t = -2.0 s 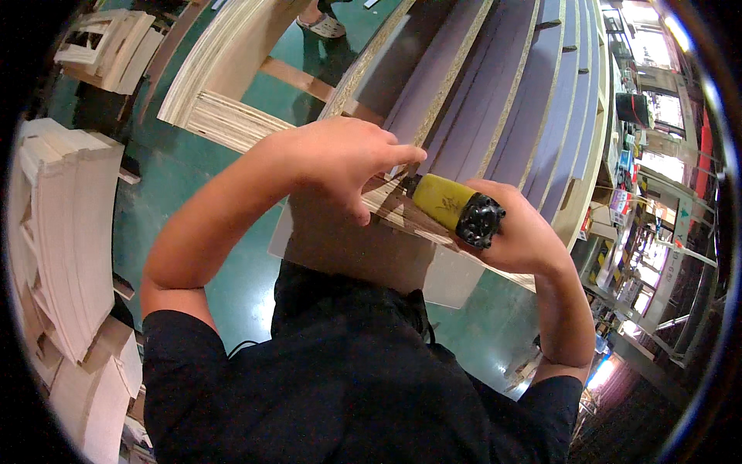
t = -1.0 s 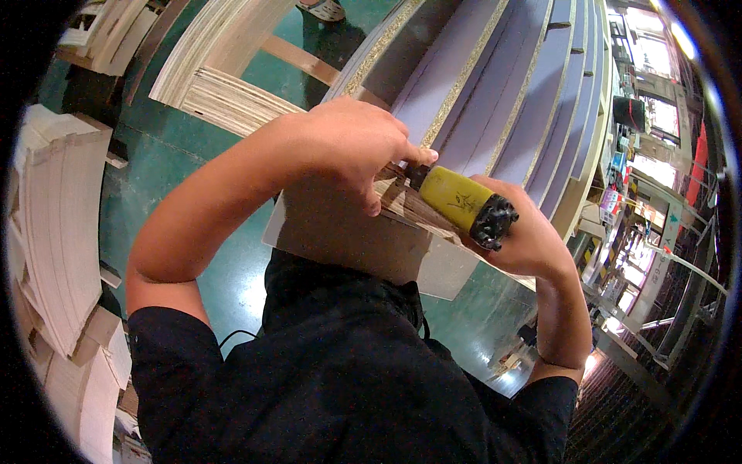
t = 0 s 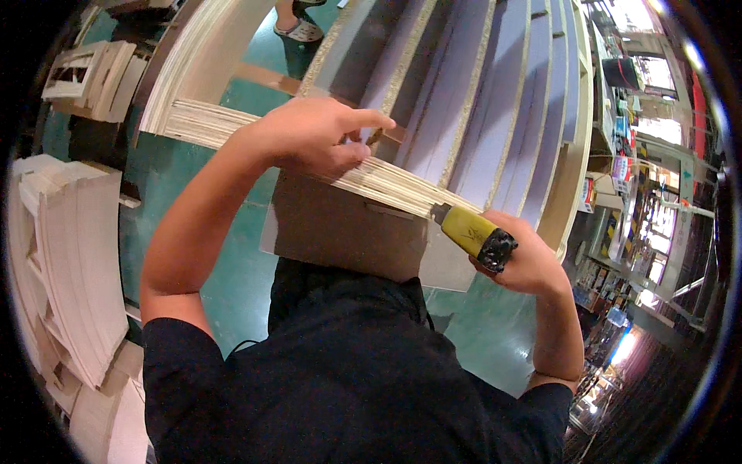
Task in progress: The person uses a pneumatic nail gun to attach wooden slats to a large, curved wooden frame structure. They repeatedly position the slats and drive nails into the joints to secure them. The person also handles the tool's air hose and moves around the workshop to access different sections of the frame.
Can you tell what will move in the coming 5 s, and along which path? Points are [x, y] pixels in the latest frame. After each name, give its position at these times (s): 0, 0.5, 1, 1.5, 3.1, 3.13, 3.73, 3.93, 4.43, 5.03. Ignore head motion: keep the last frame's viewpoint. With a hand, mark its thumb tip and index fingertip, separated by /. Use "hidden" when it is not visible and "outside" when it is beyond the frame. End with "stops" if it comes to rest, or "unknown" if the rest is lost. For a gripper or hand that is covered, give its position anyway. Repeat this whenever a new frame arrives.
yellow pneumatic nail gun: [473, 234] [498, 248] [511, 243] [508, 236] [499, 220] [499, 220] [499, 219] [500, 220] [502, 215] [402, 173]
left hand: [363, 158]/[385, 125] [393, 158]/[421, 146] [406, 160]/[427, 155] [420, 171]/[422, 157] [315, 116]/[309, 116] [311, 116]/[306, 115] [307, 114]/[302, 118] [289, 111]/[286, 115] [269, 85]/[277, 75] [277, 118]/[310, 106]
right hand: [475, 258]/[476, 235] [490, 270]/[494, 247] [506, 261]/[504, 241] [503, 253]/[501, 236] [508, 237]/[486, 199] [509, 238]/[486, 199] [505, 236]/[486, 201] [507, 235]/[487, 199] [504, 233]/[487, 201] [408, 214]/[395, 173]

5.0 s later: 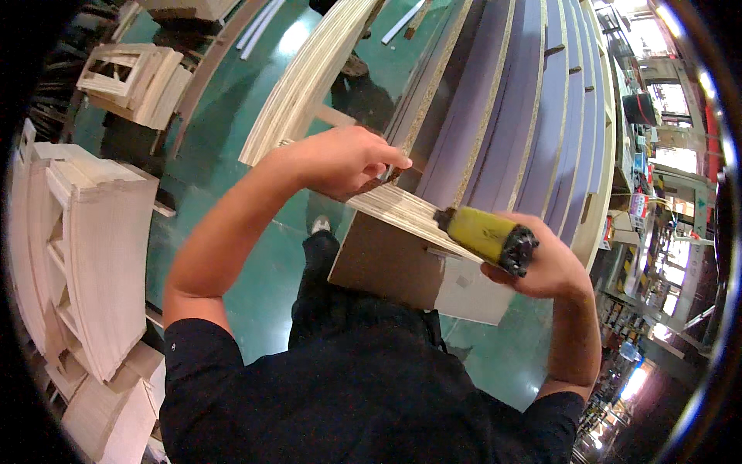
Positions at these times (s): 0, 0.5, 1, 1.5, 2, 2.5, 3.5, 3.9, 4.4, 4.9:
yellow pneumatic nail gun: [487, 237] [443, 199] [442, 201] [441, 200] [444, 201] [441, 199] [447, 202] [487, 271] [498, 351] [460, 359]
left hand: [376, 172]/[405, 165] [380, 176]/[410, 170] [376, 172]/[409, 168] [375, 170]/[409, 168] [377, 171]/[408, 168] [374, 168]/[408, 168] [373, 170]/[407, 168] [386, 174]/[404, 166] [351, 143]/[377, 123] [353, 190]/[347, 169]
right hand: [489, 267]/[481, 236] [448, 229]/[438, 199] [443, 242]/[440, 188] [449, 235]/[439, 203] [450, 235]/[442, 203] [448, 233]/[437, 200] [454, 235]/[440, 202] [480, 303]/[480, 270] [488, 369]/[491, 348] [451, 368]/[454, 362]

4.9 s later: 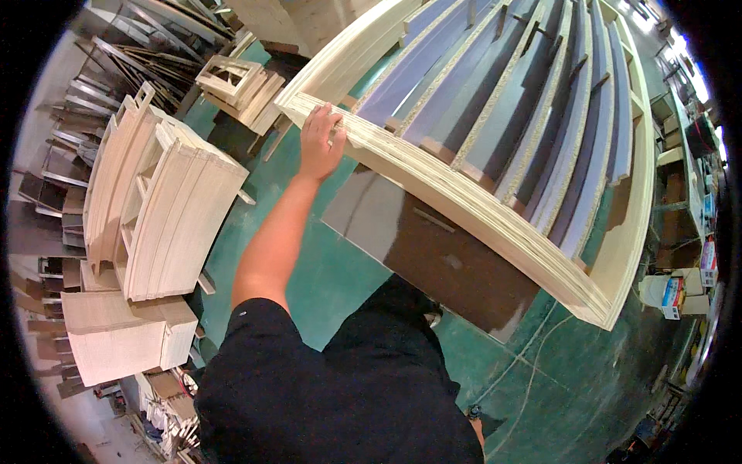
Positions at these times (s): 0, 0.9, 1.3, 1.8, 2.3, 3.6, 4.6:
yellow pneumatic nail gun: [474, 412] [491, 403] [519, 424] [574, 417] [639, 380] [703, 188] hidden
left hand: [342, 131]/[339, 116] [339, 136]/[337, 121] [436, 146]/[439, 136] [563, 407]/[570, 400] [637, 376]/[634, 379] [686, 165]/[685, 167] [621, 86]/[619, 88]
right hand: [459, 418]/[467, 415] [485, 401]/[485, 408] [516, 420]/[516, 420] [569, 414]/[569, 413] [645, 380]/[640, 380] [707, 187]/[704, 188] [672, 127]/[672, 133]

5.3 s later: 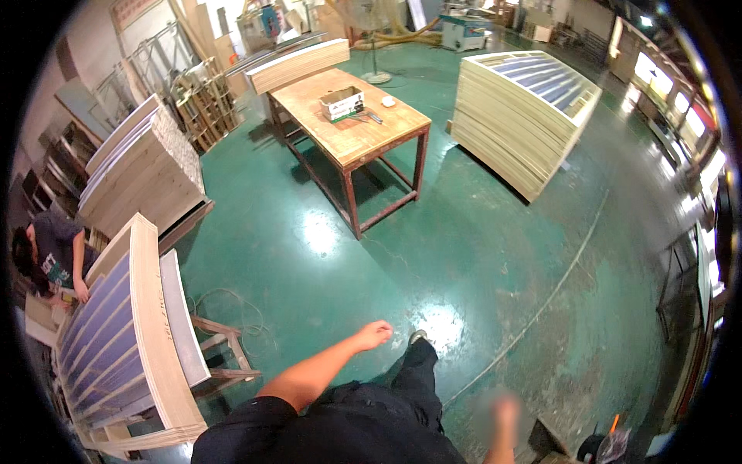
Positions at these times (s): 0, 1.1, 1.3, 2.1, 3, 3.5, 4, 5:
strip of metal nails: [372, 118] [356, 91] [357, 103] [414, 234] [428, 461] outside hidden hidden
left hand: [389, 332]/[391, 331] [365, 197]/[365, 200] [389, 213]/[389, 217] [406, 257]/[404, 258] [428, 419]/[433, 416] outside unknown
right hand: [499, 403]/[498, 402] [366, 126]/[366, 122] [365, 137]/[363, 135] [411, 241]/[406, 246] outside outside outside unknown

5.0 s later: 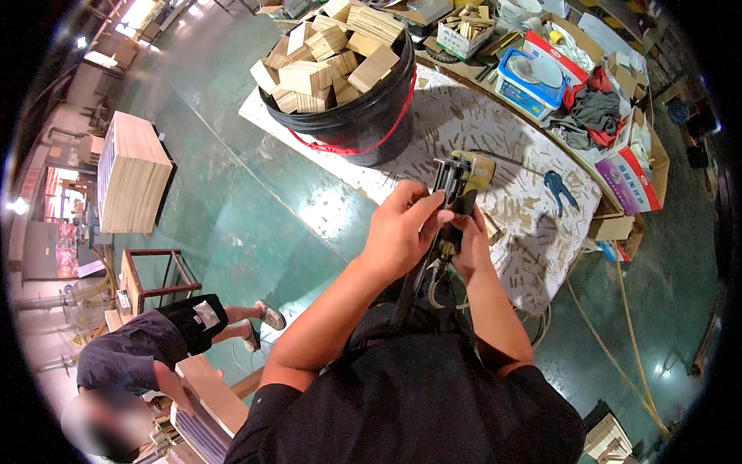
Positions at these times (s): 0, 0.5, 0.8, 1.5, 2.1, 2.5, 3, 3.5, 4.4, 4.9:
yellow pneumatic nail gun: [459, 191] [453, 191] [465, 194] [461, 198] [513, 200] [509, 283] [527, 456] [433, 450] outside outside
left hand: [443, 217]/[440, 195] [449, 239]/[430, 165] [439, 318]/[436, 281] [397, 310]/[401, 226] [362, 235]/[439, 208] [388, 256]/[462, 254] [495, 400]/[515, 388] [506, 379]/[507, 374] [572, 458]/[570, 456] [575, 456]/[574, 454]
right hand: [453, 213]/[452, 205] [457, 203]/[435, 204] [455, 202]/[444, 208] [429, 234]/[430, 221] [484, 235]/[490, 211] [483, 294]/[485, 278] [491, 421]/[510, 412] [431, 426]/[429, 427] outside/[466, 462] outside

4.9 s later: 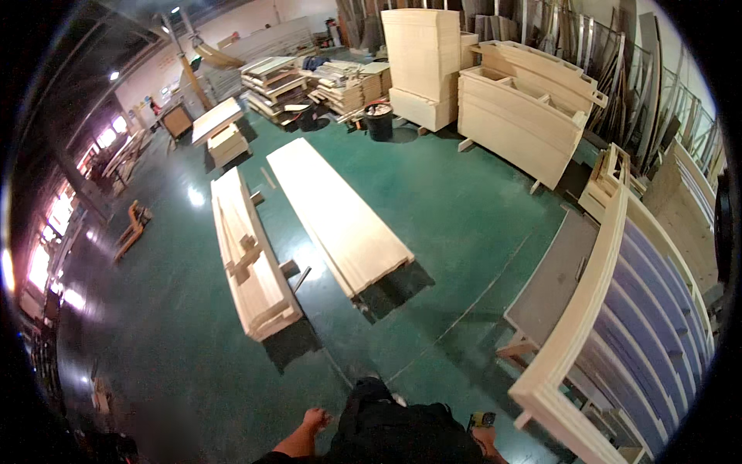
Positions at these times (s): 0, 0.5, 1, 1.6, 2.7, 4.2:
yellow pneumatic nail gun: [481, 422] [450, 385] [455, 324] [456, 270] [633, 224] [633, 224]
left hand: [329, 409]/[331, 412] [376, 241]/[373, 241] [512, 197]/[511, 199] [618, 211]/[623, 217] [624, 226]/[631, 236] [622, 226]/[628, 240]
right hand: [477, 431]/[481, 430] [446, 380]/[451, 382] [448, 316]/[450, 324] [453, 259]/[456, 274] [630, 219]/[633, 227] [632, 220]/[634, 227]

